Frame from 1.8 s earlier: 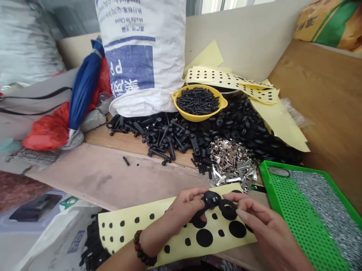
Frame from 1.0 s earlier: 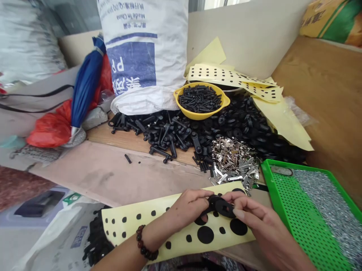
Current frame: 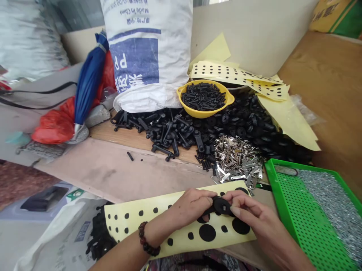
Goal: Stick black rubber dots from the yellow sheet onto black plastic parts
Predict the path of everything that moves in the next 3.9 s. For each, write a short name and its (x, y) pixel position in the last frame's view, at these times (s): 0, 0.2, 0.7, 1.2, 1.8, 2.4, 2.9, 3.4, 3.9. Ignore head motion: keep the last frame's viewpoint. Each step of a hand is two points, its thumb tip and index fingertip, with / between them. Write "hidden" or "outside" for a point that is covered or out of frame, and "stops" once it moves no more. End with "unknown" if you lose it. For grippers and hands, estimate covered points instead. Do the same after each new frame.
yellow sheet of black dots: (176, 222) (176, 222) (176, 222) (176, 222) (176, 222) (176, 222) (176, 222) (184, 230) (171, 211)
black plastic arm part: (214, 205) (214, 205) (214, 206) (214, 206) (216, 205) (213, 203) (212, 227) hidden hidden
black rubber dot: (223, 206) (223, 207) (223, 206) (223, 206) (222, 207) (221, 205) (219, 223) hidden hidden
left hand: (212, 202)/(217, 212) (212, 202)/(218, 212) (213, 200)/(220, 213) (214, 202)/(220, 213) (218, 205)/(219, 204) (219, 206)/(220, 202) (234, 247)/(224, 216) (112, 222)/(115, 204) (170, 212)/(181, 202)
right hand: (229, 205)/(237, 217) (229, 205)/(236, 216) (230, 205)/(238, 216) (228, 205)/(234, 216) (227, 207)/(235, 216) (238, 205)/(229, 204) unknown

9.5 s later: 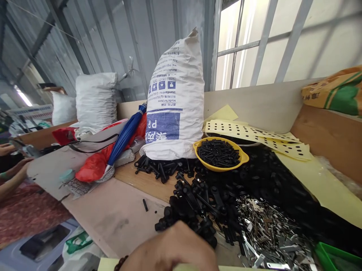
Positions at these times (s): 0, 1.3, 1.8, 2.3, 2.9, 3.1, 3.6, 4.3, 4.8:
black plastic arm part: hidden hidden (202, 215) outside outside outside outside outside outside
left hand: outside (201, 242)/(205, 240) (198, 225)/(201, 210) outside outside outside outside outside outside

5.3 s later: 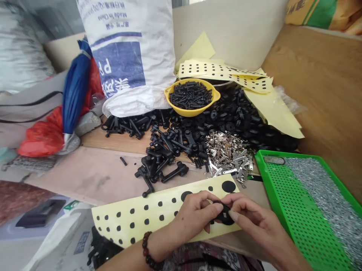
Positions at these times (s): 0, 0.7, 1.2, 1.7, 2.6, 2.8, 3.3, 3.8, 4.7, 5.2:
yellow sheet of black dots: (167, 214) (167, 214) (167, 214) (174, 227) (171, 215) stops
black plastic arm part: (217, 212) (211, 212) (209, 232) (84, 245) hidden hidden hidden hidden hidden hidden
black rubber dot: (223, 212) (219, 211) (216, 229) hidden hidden hidden hidden hidden hidden hidden
black plastic arm part: (175, 172) (175, 172) (175, 172) (175, 172) (175, 172) (175, 172) (179, 171) (195, 181) (213, 206) (212, 209)
black rubber dot: (228, 221) (228, 221) (228, 221) (228, 221) (228, 221) (226, 219) (230, 214) (234, 208) (227, 207) (224, 207)
left hand: (225, 206)/(222, 208) (220, 206)/(215, 205) (223, 245)/(218, 224) (89, 237)/(91, 224) (226, 230)/(224, 224) (223, 232)/(223, 226) (174, 184)/(179, 173) (191, 192)/(196, 180) (213, 211)/(223, 199) (214, 206)/(221, 200)
right hand: (229, 211)/(235, 221) (240, 209)/(231, 207) unknown

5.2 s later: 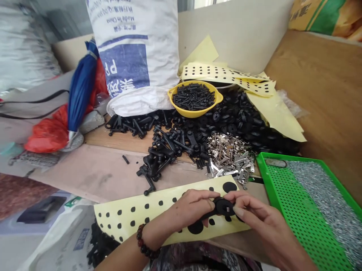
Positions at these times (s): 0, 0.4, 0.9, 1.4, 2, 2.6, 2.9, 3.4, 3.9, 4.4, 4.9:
yellow sheet of black dots: (170, 214) (170, 214) (170, 214) (170, 214) (170, 214) (172, 214) (166, 219) (165, 219) (165, 218) (166, 219) (170, 216)
black rubber dot: (225, 207) (224, 206) (220, 210) (221, 213) (219, 214) hidden hidden hidden hidden hidden hidden
black rubber dot: (238, 215) (238, 215) (238, 215) (238, 215) (238, 215) (238, 215) (238, 215) (238, 215) (233, 212) (229, 215) (230, 216)
left hand: (215, 205)/(222, 200) (220, 209)/(224, 199) (218, 210)/(221, 207) (224, 209)/(218, 208) (225, 220)/(225, 213) (101, 222)/(102, 210) (222, 235)/(224, 225) (234, 229)/(231, 215) (233, 229)/(231, 215) (232, 235)/(228, 222) (149, 185)/(145, 171)
right hand: (233, 206)/(239, 218) (233, 206)/(239, 217) (226, 208)/(233, 219) (232, 210)/(224, 213) (227, 210)/(215, 203) (251, 216)/(244, 213) (239, 215)/(235, 215) (242, 214)/(236, 214) (241, 210)/(238, 216) (240, 219)/(242, 229) unknown

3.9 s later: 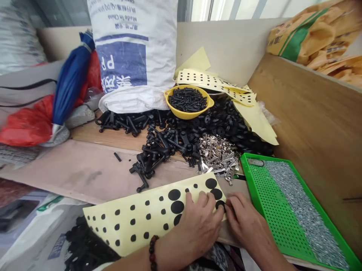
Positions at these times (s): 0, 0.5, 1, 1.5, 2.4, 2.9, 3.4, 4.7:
yellow sheet of black dots: (158, 213) (159, 213) (165, 207) stops
black plastic arm part: (141, 177) (141, 177) (140, 176) (159, 174) (207, 205) (207, 208) (208, 207) (208, 205)
black rubber dot: (221, 205) (218, 209) (219, 210) (220, 211) (218, 207) (216, 208) (216, 208) (212, 208)
left hand: (221, 221)/(219, 209) (219, 226)/(217, 216) (141, 183)/(138, 169) (161, 187)/(157, 165) (207, 210)/(220, 208) (208, 202)/(218, 210) (213, 206)/(217, 206) (217, 206)/(215, 205)
right hand: (228, 204)/(225, 210) (227, 211)/(228, 221) unknown

